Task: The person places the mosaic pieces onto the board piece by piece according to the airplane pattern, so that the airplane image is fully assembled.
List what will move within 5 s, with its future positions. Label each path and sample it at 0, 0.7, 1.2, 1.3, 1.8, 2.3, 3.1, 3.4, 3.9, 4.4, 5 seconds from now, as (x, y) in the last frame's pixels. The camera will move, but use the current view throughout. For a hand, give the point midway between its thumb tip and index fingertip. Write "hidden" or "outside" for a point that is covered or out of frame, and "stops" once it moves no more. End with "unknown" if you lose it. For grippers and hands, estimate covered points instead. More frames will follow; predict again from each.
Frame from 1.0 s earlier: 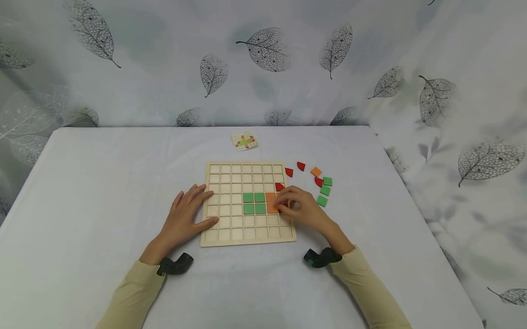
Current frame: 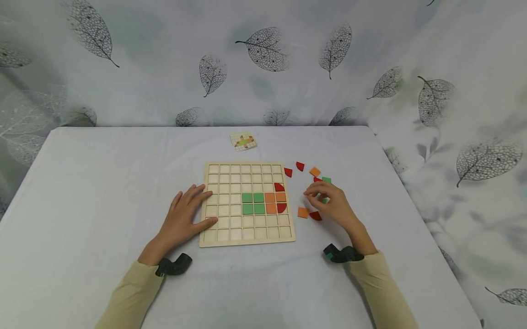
green square tile: (324, 200) (322, 201) (321, 201) (320, 201) (318, 201) (310, 203) (300, 200) (295, 200) (281, 202) (270, 203) (258, 204)
right hand: (309, 198) (318, 199) (321, 202) (321, 203) (318, 203) (309, 204) (300, 201) (294, 201) (282, 203) (269, 205) (258, 206)

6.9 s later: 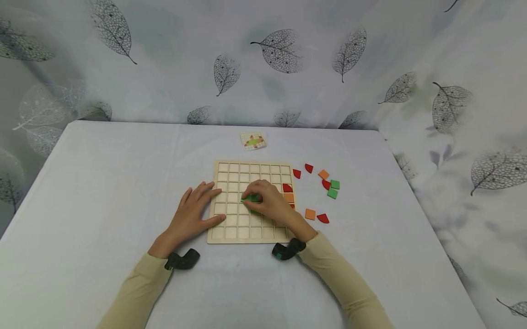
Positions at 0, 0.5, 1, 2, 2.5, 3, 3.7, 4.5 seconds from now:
right hand: (245, 202) (246, 202) (246, 202) (261, 203) (275, 201) (288, 199) (309, 192) (327, 193)

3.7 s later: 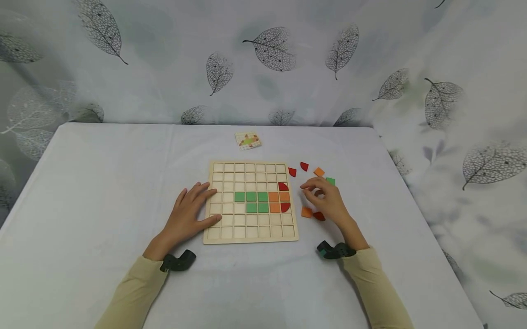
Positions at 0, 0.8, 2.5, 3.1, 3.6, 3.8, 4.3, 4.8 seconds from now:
green square tile: (324, 193) (324, 193) (326, 193) (318, 196) (307, 197) (300, 197) (283, 197) (273, 199)
right hand: (305, 190) (323, 191) (328, 194) (319, 198) (307, 199) (301, 198) (285, 198) (273, 201)

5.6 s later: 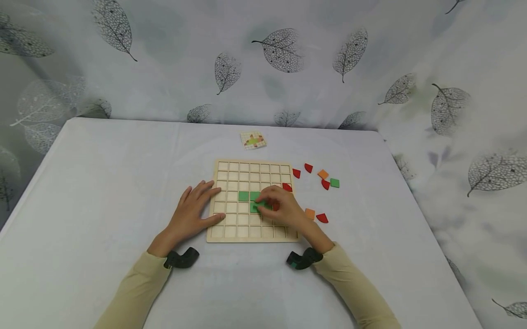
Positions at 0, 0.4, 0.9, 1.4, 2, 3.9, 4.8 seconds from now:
green square tile: (259, 205) (251, 207) (245, 209) stops
right hand: (260, 206) (251, 208) (245, 212) (246, 212) (251, 208) (317, 188) (336, 184)

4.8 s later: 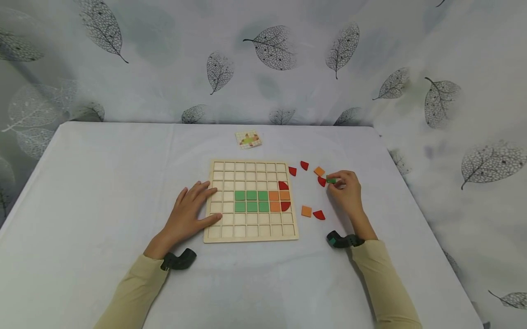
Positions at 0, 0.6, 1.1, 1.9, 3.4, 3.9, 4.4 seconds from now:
green square tile: (331, 181) (330, 182) (327, 184) (319, 184) (274, 191) (257, 198) (240, 204)
right hand: (332, 181) (333, 184) (332, 186) (324, 186) (278, 194) (261, 199) (242, 206)

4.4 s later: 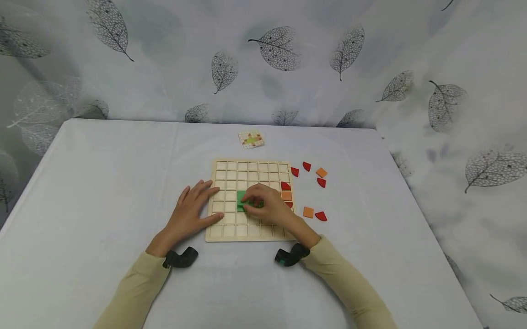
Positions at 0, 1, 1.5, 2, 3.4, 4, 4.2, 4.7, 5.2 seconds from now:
green square tile: (242, 204) (230, 206) stops
right hand: (245, 205) (232, 210) (236, 209) (249, 209) (301, 209) (310, 213) (310, 214) (309, 214) (303, 216)

